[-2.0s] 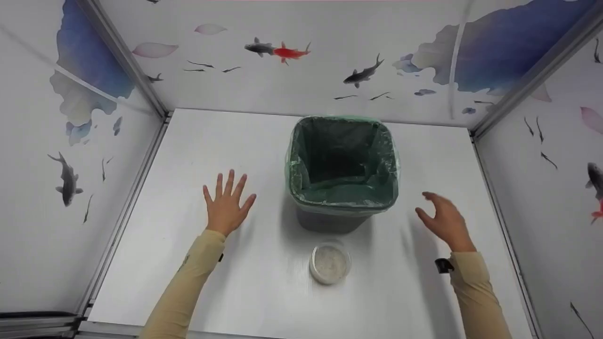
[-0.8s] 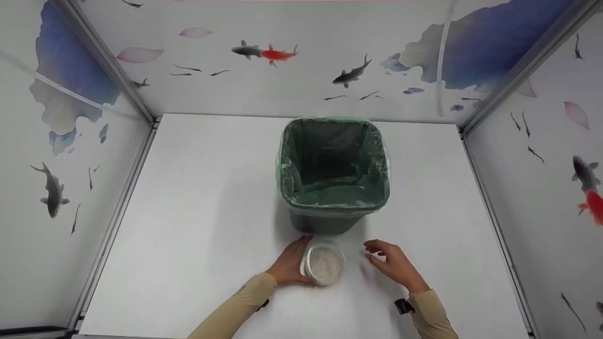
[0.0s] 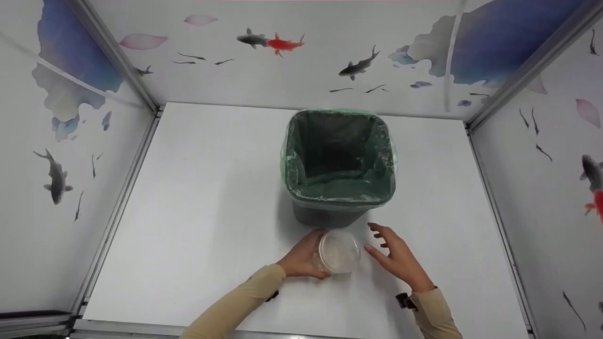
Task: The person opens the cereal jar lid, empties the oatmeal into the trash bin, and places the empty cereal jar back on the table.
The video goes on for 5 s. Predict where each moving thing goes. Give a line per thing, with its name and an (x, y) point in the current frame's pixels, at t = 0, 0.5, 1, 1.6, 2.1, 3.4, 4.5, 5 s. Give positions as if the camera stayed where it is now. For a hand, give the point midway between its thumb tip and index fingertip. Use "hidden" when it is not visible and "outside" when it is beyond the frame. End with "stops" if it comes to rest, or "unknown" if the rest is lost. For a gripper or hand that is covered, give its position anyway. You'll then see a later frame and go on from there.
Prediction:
clear plastic oatmeal jar: (334, 254) (331, 246) (329, 252) (325, 246) (321, 253) (289, 234) (263, 186) (264, 170)
round translucent jar lid: (339, 251) (342, 242) (342, 249) (341, 243) (335, 252) (385, 240) (396, 216) (393, 214)
left hand: (333, 253) (336, 247) (334, 250) (329, 246) (325, 251) (289, 235) (261, 191) (260, 174)
right hand: (368, 237) (341, 241) (341, 257) (338, 239) (330, 260) (381, 250) (395, 216) (391, 212)

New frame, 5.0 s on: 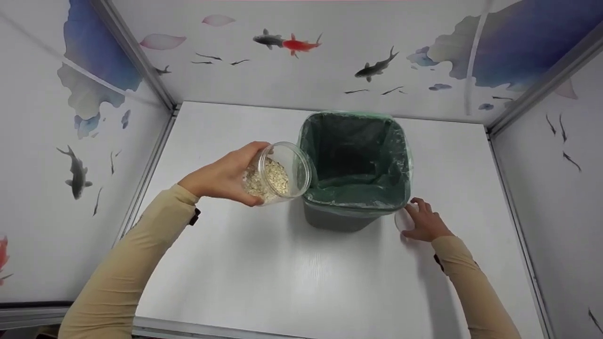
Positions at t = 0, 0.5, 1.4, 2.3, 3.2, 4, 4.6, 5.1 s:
clear plastic oatmeal jar: (276, 174) (281, 155) (287, 155) (289, 125) (297, 129) (298, 133) (301, 129) (301, 128)
left hand: (273, 177) (277, 158) (285, 157) (286, 128) (296, 129) (297, 131) (301, 129) (301, 126)
right hand: (405, 218) (413, 186) (400, 164) (398, 158) (394, 159) stops

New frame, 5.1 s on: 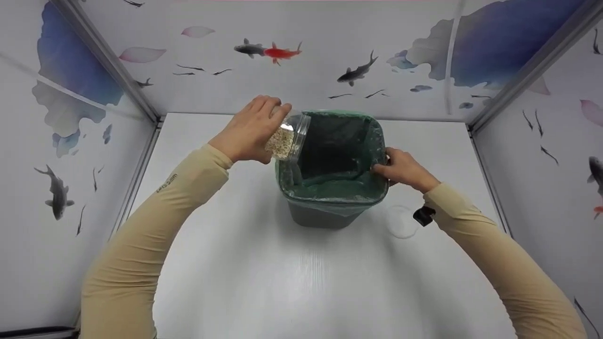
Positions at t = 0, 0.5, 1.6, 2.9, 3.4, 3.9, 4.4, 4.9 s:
left hand: (285, 134) (286, 138) (285, 140) (292, 142) stops
right hand: (378, 163) (385, 156) (389, 158) (388, 161) (390, 161) (387, 165) (389, 159) (391, 149)

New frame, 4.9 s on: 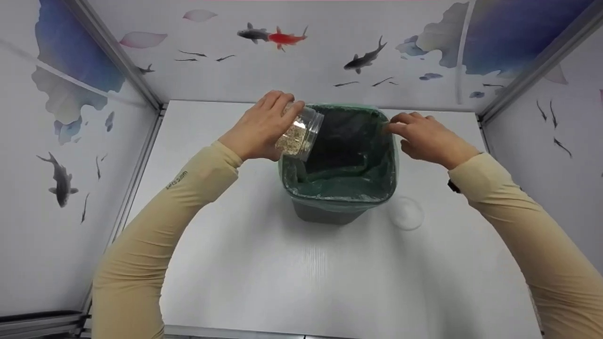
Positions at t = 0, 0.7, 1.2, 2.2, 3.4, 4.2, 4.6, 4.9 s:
right hand: (398, 140) (386, 150) stops

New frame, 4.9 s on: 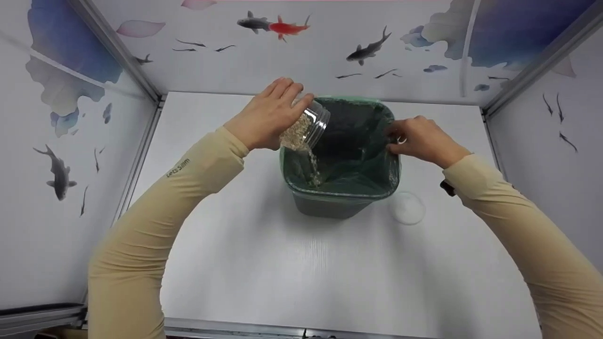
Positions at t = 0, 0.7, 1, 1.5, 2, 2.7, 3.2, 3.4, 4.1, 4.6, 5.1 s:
left hand: (300, 122) (292, 121) (288, 118) (290, 115) (293, 118) (298, 120) (302, 124) (301, 120) (307, 129) stops

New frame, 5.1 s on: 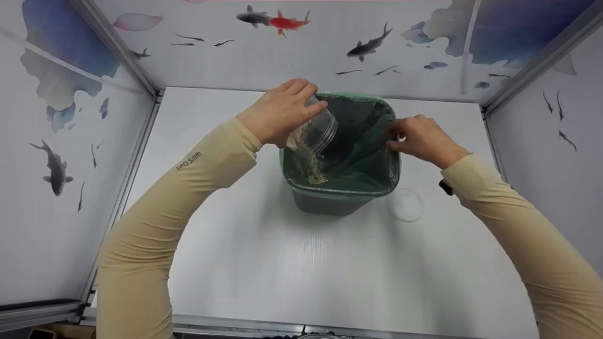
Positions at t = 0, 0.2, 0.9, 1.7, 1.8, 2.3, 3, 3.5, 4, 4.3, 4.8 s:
left hand: (309, 126) (310, 127) (311, 126) (317, 122) (319, 122) (322, 124) (322, 124) (326, 119) stops

